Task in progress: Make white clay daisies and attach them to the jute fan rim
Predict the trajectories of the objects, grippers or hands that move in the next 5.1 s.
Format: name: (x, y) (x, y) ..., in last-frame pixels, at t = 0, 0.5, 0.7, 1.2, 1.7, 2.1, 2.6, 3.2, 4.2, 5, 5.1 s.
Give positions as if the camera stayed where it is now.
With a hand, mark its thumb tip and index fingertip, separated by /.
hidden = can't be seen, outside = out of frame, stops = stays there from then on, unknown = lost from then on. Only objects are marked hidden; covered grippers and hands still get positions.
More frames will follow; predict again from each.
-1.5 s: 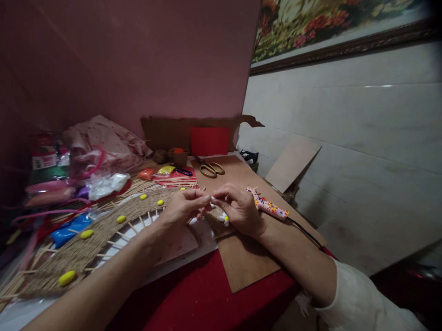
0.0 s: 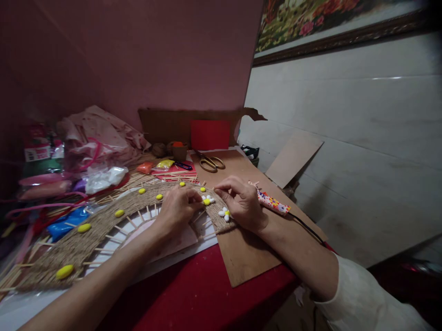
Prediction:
clear plastic bag of white clay: (99, 179) (99, 179) (99, 179) (99, 179) (99, 179) (99, 179) (99, 179) (99, 179) hidden (167, 204) (186, 208)
left hand: (205, 204)/(205, 203) (197, 202)/(201, 202) (197, 203)/(200, 205) (197, 203)/(200, 201) (197, 204)/(199, 210) (196, 201)/(195, 207) (199, 200)/(197, 206) (201, 202)/(198, 208) unknown
right hand: (217, 190)/(216, 192) (217, 190)/(216, 193) (217, 190)/(216, 193) (217, 190)/(216, 193) (217, 190)/(216, 193) (218, 190)/(216, 192) (218, 189)/(216, 193) (218, 189)/(216, 193) (217, 191)/(215, 194) (213, 196)/(203, 202) (209, 203)/(199, 207)

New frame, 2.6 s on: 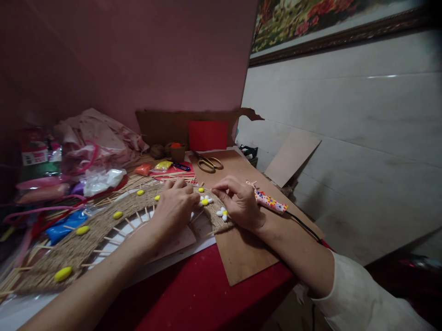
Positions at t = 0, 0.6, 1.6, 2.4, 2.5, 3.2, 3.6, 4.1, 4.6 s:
clear plastic bag of white clay: (97, 182) (97, 182) hidden (160, 206) (180, 209) (195, 203) (195, 204) (191, 189) (156, 176)
right hand: (215, 190)/(213, 193) (215, 190)/(213, 193) (214, 192)/(212, 194) (210, 197)/(200, 202) (206, 204)/(197, 207) (206, 202)/(203, 207) (205, 204)/(206, 209) (197, 209)/(196, 214) (187, 183)/(187, 190)

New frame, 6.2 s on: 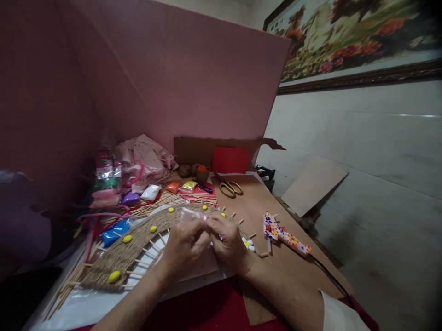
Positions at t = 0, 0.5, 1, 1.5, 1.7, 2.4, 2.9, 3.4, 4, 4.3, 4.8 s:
clear plastic bag of white clay: (195, 217) (204, 226) (204, 218) (201, 224) (203, 222) (208, 229) (207, 229) (207, 215) (204, 212) (207, 218) (204, 215)
left hand: (204, 231)/(203, 243) (202, 232)/(199, 244) (196, 208)/(196, 208) (198, 208)/(197, 221) (197, 207)/(196, 219) (203, 214)/(203, 220) (202, 215)/(200, 221) (202, 212)/(201, 206) (198, 212)/(198, 215) stops
right hand: (208, 227)/(197, 227) (204, 234)/(197, 227) (215, 217)/(207, 218) (207, 225)/(201, 229) (208, 223)/(203, 221) (212, 223)/(206, 221) (212, 227)/(207, 222) (212, 215)/(207, 209) (214, 215)/(214, 213) (218, 212)/(214, 215) (214, 213)/(212, 211)

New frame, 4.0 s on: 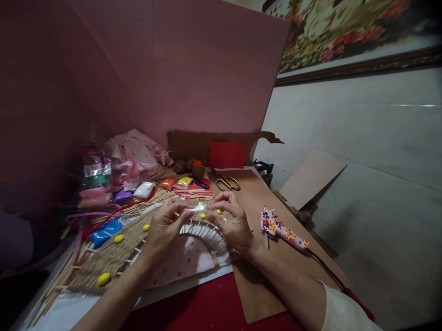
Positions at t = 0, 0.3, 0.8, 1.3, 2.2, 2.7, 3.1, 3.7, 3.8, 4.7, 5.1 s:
clear plastic bag of white clay: (198, 210) (201, 215) (198, 213) (201, 219) (209, 242) (208, 249) (198, 239) (206, 231) (207, 229) (203, 215) (201, 212)
left hand: (191, 210)/(192, 213) (193, 210)/(192, 218) (192, 210)/(192, 215) (196, 213)/(194, 220) (204, 224)/(197, 227) (206, 238)/(198, 235) (201, 218)/(189, 221) (208, 227)/(197, 223) (208, 223)/(196, 221) (207, 225)/(202, 219) (195, 216)/(194, 222)
right hand: (209, 213)/(208, 210) (212, 209)/(209, 212) (208, 210)/(206, 208) (207, 215)/(208, 215) (210, 224)/(211, 229) (210, 224)/(214, 232) (204, 235)/(201, 225) (207, 220)/(208, 219) (207, 220)/(208, 218) (205, 218)/(210, 212) (204, 222)/(206, 217)

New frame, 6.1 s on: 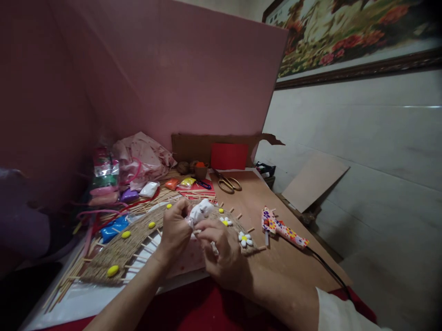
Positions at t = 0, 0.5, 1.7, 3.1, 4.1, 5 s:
clear plastic bag of white clay: (202, 213) (197, 215) (197, 224) (207, 212) stops
left hand: (198, 217)/(187, 220) (199, 218)/(184, 219) (207, 225)/(200, 223) (199, 214)/(201, 210) (198, 212)/(200, 212) (195, 209)/(196, 214)
right hand: (206, 243)/(198, 239) (198, 258)/(185, 252) (212, 216)/(202, 214) (212, 206)/(217, 214) (215, 208)/(215, 210) (216, 213)/(212, 209)

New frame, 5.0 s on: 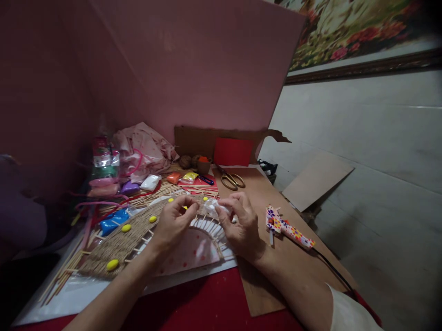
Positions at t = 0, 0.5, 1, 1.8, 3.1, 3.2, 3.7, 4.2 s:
clear plastic bag of white clay: (212, 208) (208, 216) (213, 209) (214, 209) (214, 208) (210, 206) (210, 211) (211, 213)
left hand: (200, 205)/(200, 210) (198, 210)/(201, 215) (203, 203)/(203, 208) (206, 209)/(204, 215) (207, 207)/(205, 214) (202, 203)/(200, 211) (208, 213)/(207, 215) (205, 206)/(204, 212)
right hand: (221, 209)/(217, 205) (212, 223)/(206, 216) (222, 200)/(222, 204) (224, 198)/(224, 203) (228, 194)/(220, 211) (224, 198)/(216, 203) (217, 207)/(212, 210) (218, 204)/(215, 215)

